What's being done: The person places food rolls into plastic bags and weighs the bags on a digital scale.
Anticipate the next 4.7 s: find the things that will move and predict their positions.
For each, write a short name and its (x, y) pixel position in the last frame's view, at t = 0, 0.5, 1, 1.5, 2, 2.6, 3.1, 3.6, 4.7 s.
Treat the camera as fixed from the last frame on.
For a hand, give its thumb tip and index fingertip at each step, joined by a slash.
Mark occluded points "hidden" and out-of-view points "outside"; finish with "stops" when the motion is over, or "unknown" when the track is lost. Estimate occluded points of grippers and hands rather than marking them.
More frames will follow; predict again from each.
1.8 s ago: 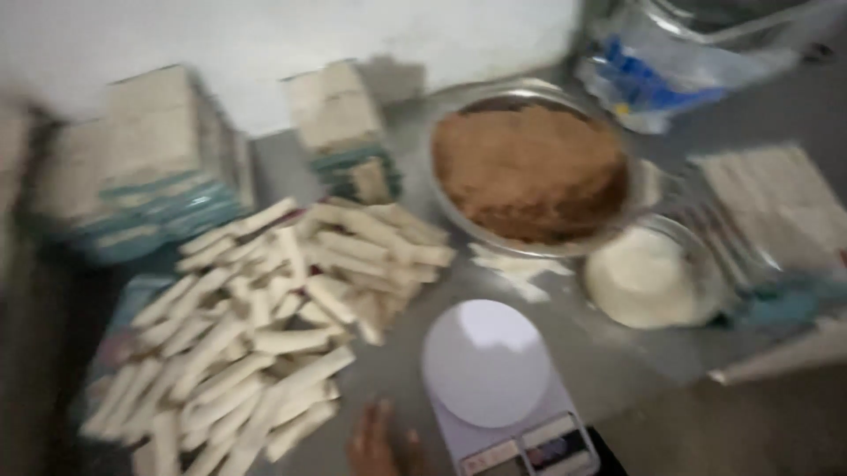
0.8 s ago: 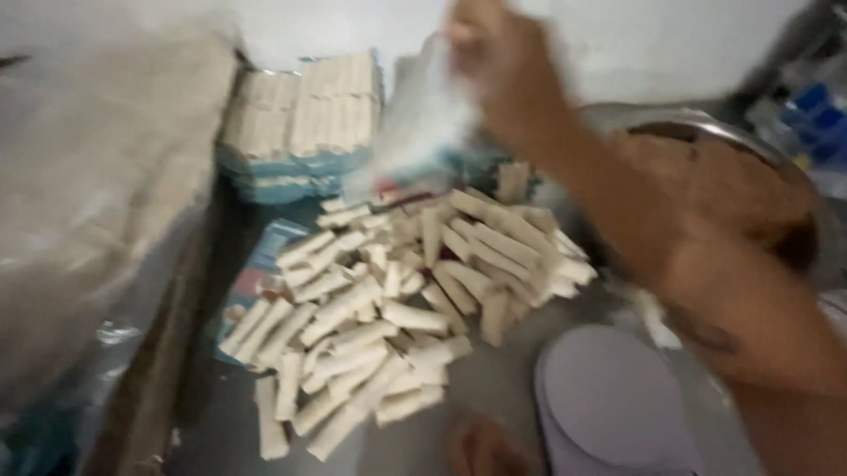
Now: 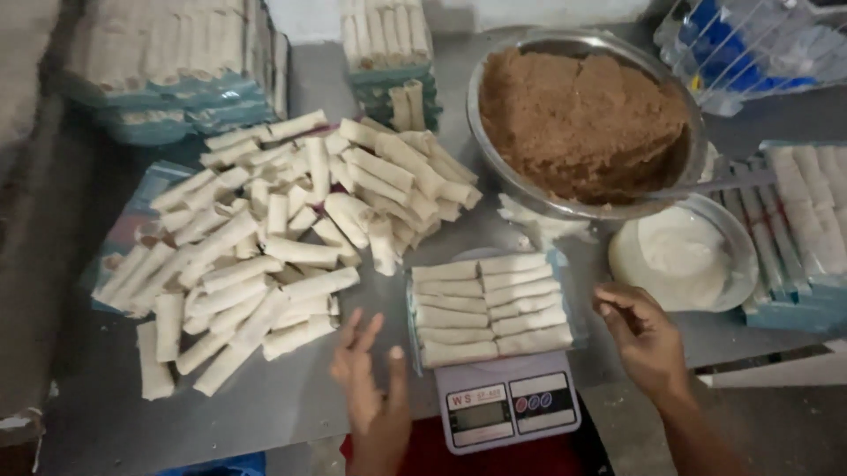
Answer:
white spring roll: (516, 279) (516, 279) (516, 279) (519, 283) (529, 283) (554, 179) (413, 145) hidden hidden
white spring roll: hidden hidden hidden hidden hidden hidden hidden (269, 198) (605, 295)
left hand: (393, 351)/(381, 319) (398, 353)/(385, 319) (497, 333)/(482, 293) (497, 339)/(479, 289) (528, 331)/(502, 270) (434, 281)/(438, 289) (280, 215)/(264, 196) (315, 215)/(317, 223) (471, 313)/(461, 289)
right hand: (605, 309)/(598, 292) (594, 310)/(592, 295) (568, 301)/(560, 277) (557, 296)/(541, 270) (552, 305)/(544, 280) (575, 222)/(584, 185) (404, 177)/(408, 145) (517, 285)/(502, 269) (620, 318)/(618, 286)

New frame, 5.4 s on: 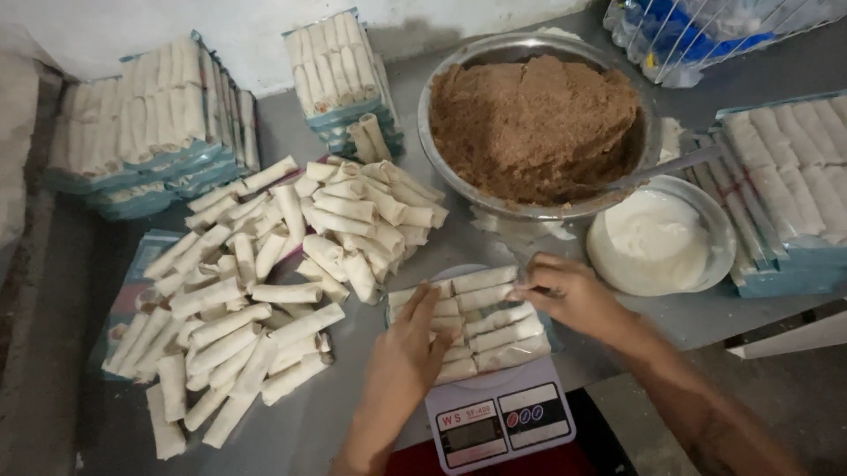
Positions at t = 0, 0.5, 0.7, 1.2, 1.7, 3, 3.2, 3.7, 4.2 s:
white spring roll: hidden (537, 328) (572, 290) (553, 290) (553, 295) (491, 313) (491, 313) (491, 313) hidden
left hand: (449, 332)/(436, 289) (525, 377)/(495, 276) (434, 352)/(415, 301) (431, 359)/(410, 313) (430, 360)/(406, 312) (403, 366)/(376, 321) (306, 410)/(283, 383) (343, 393)/(330, 360) (421, 365)/(391, 333)
right hand: (516, 298)/(518, 292) (549, 357)/(536, 323) (581, 311)/(579, 291) (566, 303)/(558, 281) (563, 301)/(553, 285) (563, 298)/(545, 283) (584, 312)/(575, 293) (548, 316)/(541, 322) (546, 303)/(554, 330)

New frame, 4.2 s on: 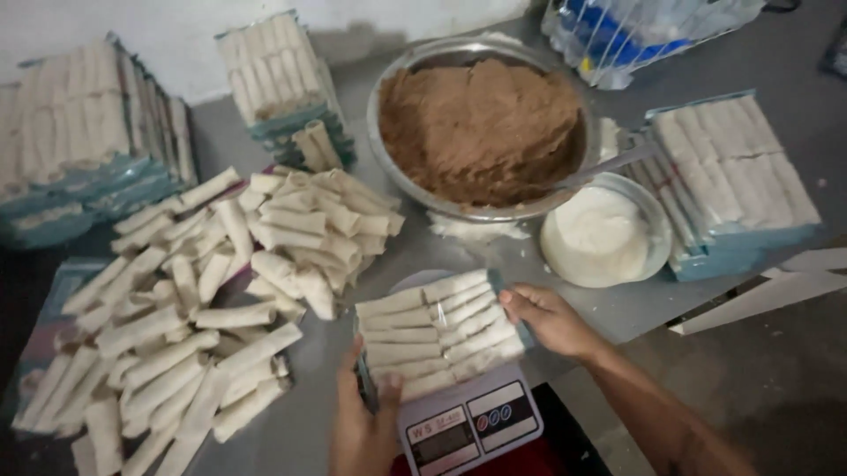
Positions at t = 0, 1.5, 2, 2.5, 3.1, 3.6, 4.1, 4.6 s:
clear and teal bag of rolls: (439, 333) (688, 135) stops
clear and teal bag of rolls: (77, 112) (77, 112) (77, 112) (67, 123) (422, 327) stops
left hand: (392, 370)/(359, 340) (384, 385)/(375, 368) unknown

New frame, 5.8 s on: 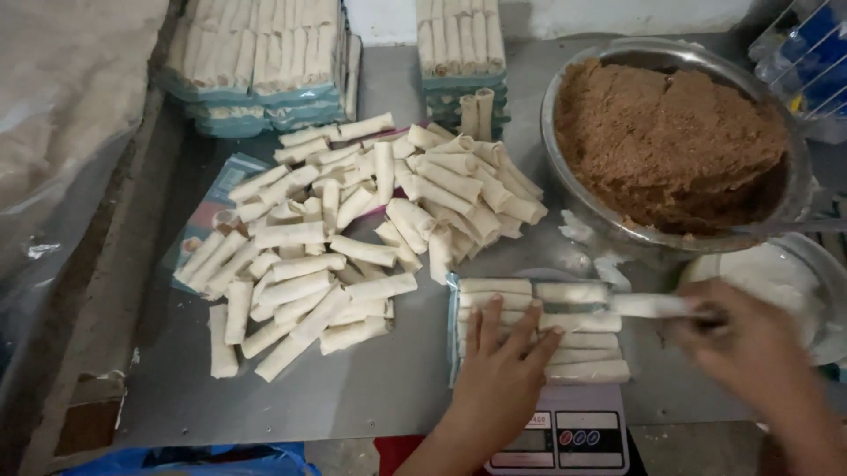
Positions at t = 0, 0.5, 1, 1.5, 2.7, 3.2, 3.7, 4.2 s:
white spring roll: (651, 307) (426, 156) hidden hidden hidden hidden hidden hidden
white spring roll: hidden hidden (417, 226) (673, 334) (662, 273) (589, 270) (604, 256) (642, 339)
left hand: (544, 370)/(558, 332) (343, 199)/(312, 191) (421, 230)/(413, 218) (478, 338)/(465, 296) (550, 336)/(537, 289) (548, 338)/(541, 286) (551, 340)/(567, 303) (550, 340)/(564, 299)
right hand: (673, 332)/(678, 304) (444, 167)/(433, 159) (443, 245)/(441, 261) (679, 358)/(679, 338) (617, 346)/(611, 286) (579, 334)/(572, 291) (587, 331)/(581, 281) (660, 355)/(648, 335)

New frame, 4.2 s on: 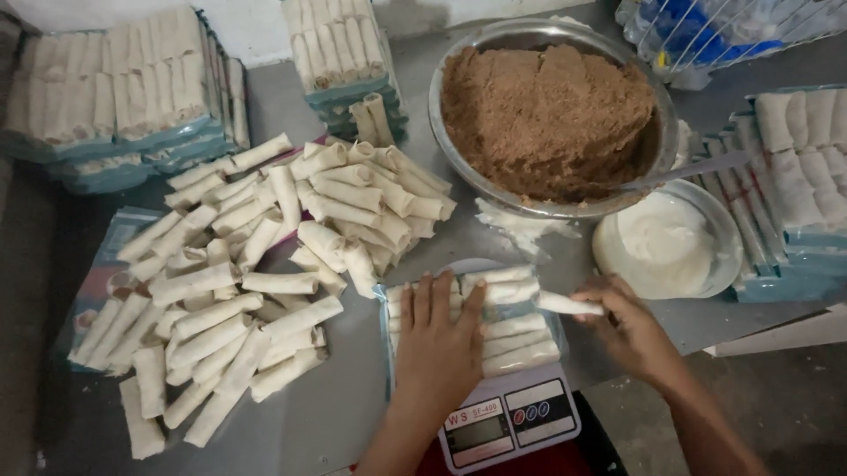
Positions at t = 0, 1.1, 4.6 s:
clear and teal bag of rolls: (161, 75) (161, 75) (202, 112)
white spring roll: (566, 305) (502, 310) hidden
left hand: (476, 329)/(480, 287) (406, 338)/(380, 297) (278, 410)/(271, 395)
right hand: (584, 316)/(572, 300) (552, 313)/(541, 297) (187, 14)/(199, 51)

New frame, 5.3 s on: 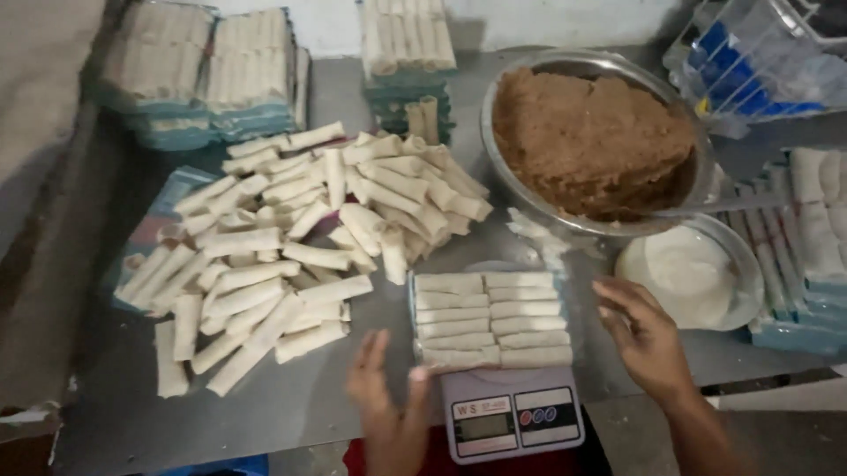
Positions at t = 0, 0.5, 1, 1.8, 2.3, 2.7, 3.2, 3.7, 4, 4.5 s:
white spring roll: (525, 309) (525, 309) (537, 313) (583, 220) (402, 165) stops
white spring roll: hidden hidden hidden hidden (262, 170) (131, 202) (207, 243) (258, 260) (268, 272) (287, 256)
white spring roll: hidden hidden hidden hidden hidden hidden hidden (326, 212) (398, 249) (440, 255)
left hand: (420, 372)/(385, 336) (372, 380)/(342, 348) (532, 348)/(512, 297) (375, 290)/(396, 232) (278, 196)/(270, 193) (172, 174)/(159, 174) (219, 238)/(208, 246) (269, 266)/(259, 257) (285, 279)/(290, 274) (343, 264)/(353, 270)
right hand: (603, 311)/(595, 285) (589, 324)/(588, 300) (564, 334)/(556, 306) (623, 248)/(617, 196) (408, 182)/(420, 141) (329, 260)/(315, 251) (297, 276)/(297, 270) (335, 214)/(315, 200) (405, 247)/(400, 228) (451, 256)/(441, 244)

